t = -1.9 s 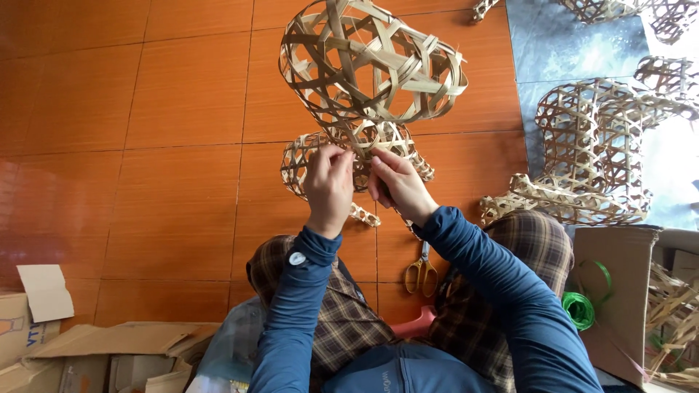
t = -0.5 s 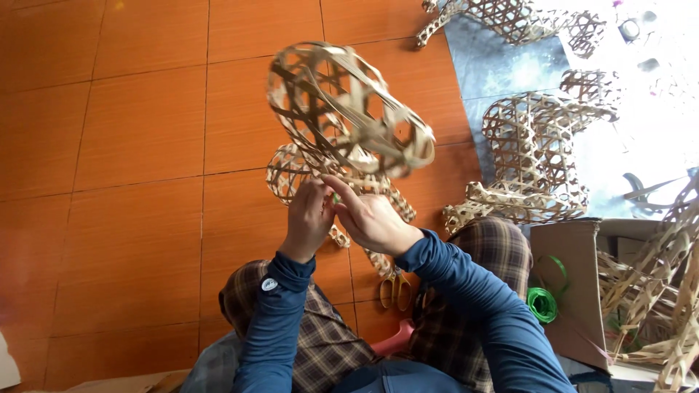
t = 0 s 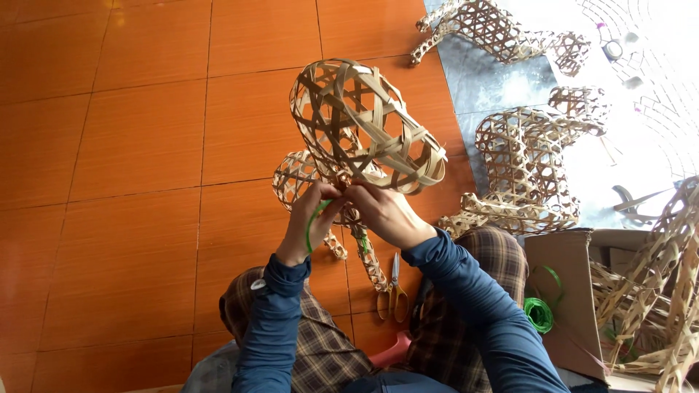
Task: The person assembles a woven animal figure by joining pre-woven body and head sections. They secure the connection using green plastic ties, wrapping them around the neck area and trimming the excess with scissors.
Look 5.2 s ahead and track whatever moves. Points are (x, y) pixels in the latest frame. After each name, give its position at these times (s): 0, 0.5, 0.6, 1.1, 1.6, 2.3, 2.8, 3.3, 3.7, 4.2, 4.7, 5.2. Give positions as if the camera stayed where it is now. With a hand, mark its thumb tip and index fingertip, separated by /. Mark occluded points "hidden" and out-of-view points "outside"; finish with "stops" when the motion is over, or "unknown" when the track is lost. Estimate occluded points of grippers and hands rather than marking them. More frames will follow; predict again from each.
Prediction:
woven bamboo animal figure: (349, 164) (347, 163) (349, 161) (349, 158) (348, 158) (354, 159) (350, 159) (354, 154) (353, 157) (356, 156) (357, 157) (357, 150)
short green plastic tie: (313, 218) (344, 214) (344, 219) (343, 239) (322, 228) (347, 201) (363, 182) (377, 179) (359, 177) (357, 177) (350, 187) (354, 208)
left hand: (343, 201)/(337, 198) (350, 195)/(343, 194) (349, 195)/(340, 189) (336, 195)/(332, 191) (349, 199)/(346, 206) (356, 192)/(348, 193) (352, 199)/(350, 195) (353, 203)/(351, 195) (344, 194)/(334, 182) (346, 199)/(329, 176) (351, 197)/(335, 184) (351, 200)/(344, 195)
right hand: (356, 205)/(344, 188) (351, 200)/(345, 185) (351, 197)/(341, 180) (352, 196)/(351, 187) (360, 187)/(363, 185) (351, 203)/(342, 183) (357, 214)/(354, 203) (361, 210)/(347, 188) (360, 209)/(348, 194) (355, 208)/(349, 192) (356, 205)/(348, 192) (355, 195)/(350, 191)

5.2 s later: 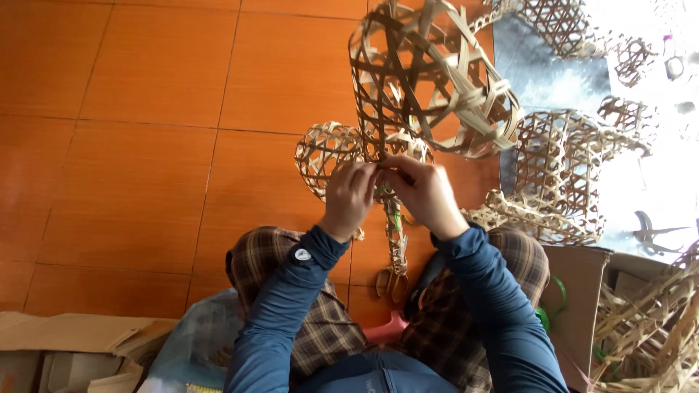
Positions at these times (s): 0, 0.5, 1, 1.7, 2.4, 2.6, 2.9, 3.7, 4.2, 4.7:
woven bamboo animal figure: (399, 124) (400, 119) (401, 125) (361, 120) (367, 104) (365, 100) (365, 103) (364, 101) (367, 101) (360, 93)
yellow-handled scissors: (393, 277) (393, 277) (393, 277) (398, 253) (364, 190) (355, 165) (353, 160) (357, 161) (345, 155) (384, 191)
short green plastic tie: (382, 183) (389, 168) (376, 155) (327, 120) (336, 123) (331, 120) hidden hidden hidden hidden
left hand: (378, 174)/(372, 168) (379, 173)/(374, 185) (378, 159)/(367, 170) (328, 126)/(330, 132) (326, 127)/(330, 142) (325, 127)/(330, 142) (326, 126)/(329, 144) (327, 127)/(329, 145) (328, 129)/(330, 145) (341, 136)/(340, 144)
right hand: (389, 169)/(384, 164) (395, 189)/(399, 193) (377, 250)/(372, 237) (388, 262)/(401, 260) (371, 199)/(355, 197) (366, 161)/(344, 167) (359, 154)/(344, 172) (389, 158)/(336, 161) (361, 152)/(326, 151) (373, 201)/(360, 179)

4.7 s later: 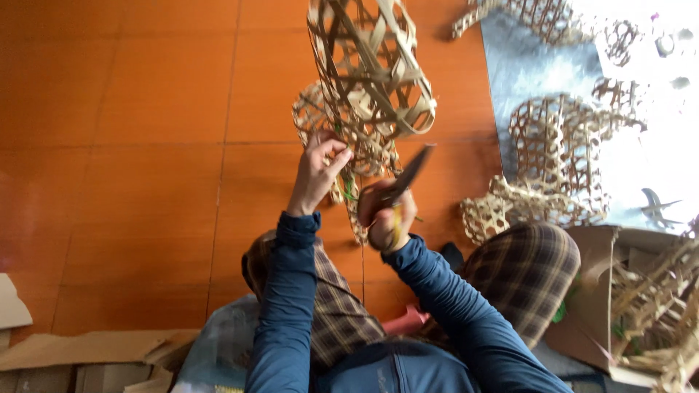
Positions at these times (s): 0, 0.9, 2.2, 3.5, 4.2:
woven bamboo animal figure: (359, 107) (361, 147) (388, 156) (388, 130) (368, 134)
yellow-handled scissors: (393, 196) (409, 251) stops
left hand: (345, 149)/(345, 157) (326, 170)/(314, 144) (358, 171)/(328, 136) (356, 200)/(351, 180) (360, 168)/(362, 180)
right hand: (383, 208)/(368, 188) (383, 197)/(401, 146) (400, 177)/(395, 169) (391, 182)/(388, 174) (402, 167)/(406, 158)

